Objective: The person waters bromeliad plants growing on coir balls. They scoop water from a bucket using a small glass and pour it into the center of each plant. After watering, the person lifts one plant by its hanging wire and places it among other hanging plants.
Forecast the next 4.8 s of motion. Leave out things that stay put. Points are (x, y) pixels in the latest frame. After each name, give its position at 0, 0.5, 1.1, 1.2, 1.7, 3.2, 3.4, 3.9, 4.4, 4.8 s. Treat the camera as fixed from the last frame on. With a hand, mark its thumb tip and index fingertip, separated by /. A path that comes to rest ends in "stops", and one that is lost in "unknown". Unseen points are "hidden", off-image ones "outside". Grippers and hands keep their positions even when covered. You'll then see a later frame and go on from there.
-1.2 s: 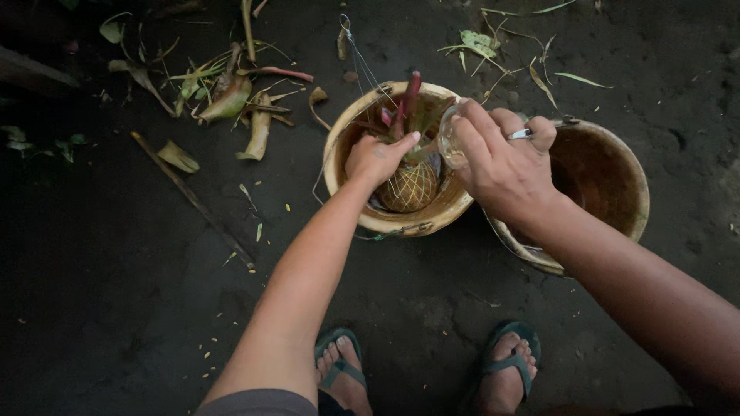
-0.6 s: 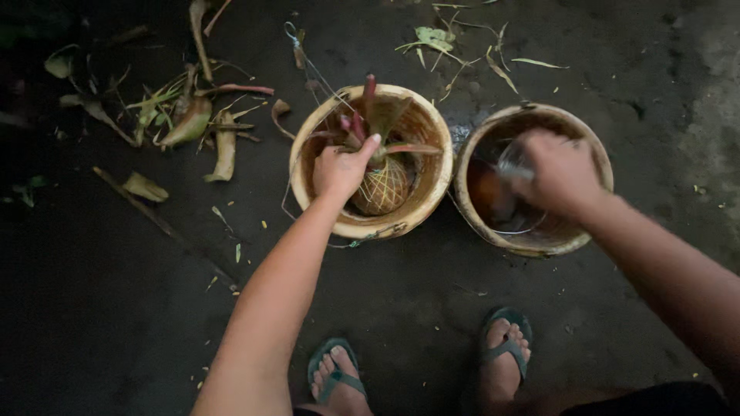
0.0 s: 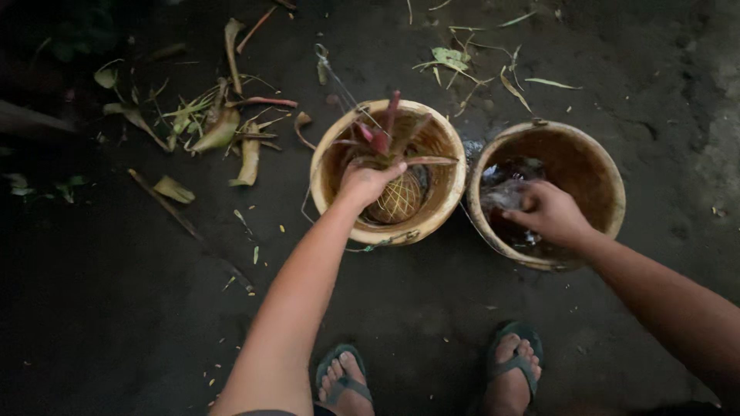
small clear glass: (504, 196) (514, 176) (442, 163) (443, 162) (442, 164) (434, 157) stops
right hand: (512, 218)/(531, 212) (504, 205)/(525, 180) (442, 190)/(450, 148) (443, 188)/(452, 144) (445, 191)/(451, 143) (438, 184)/(440, 135) stops

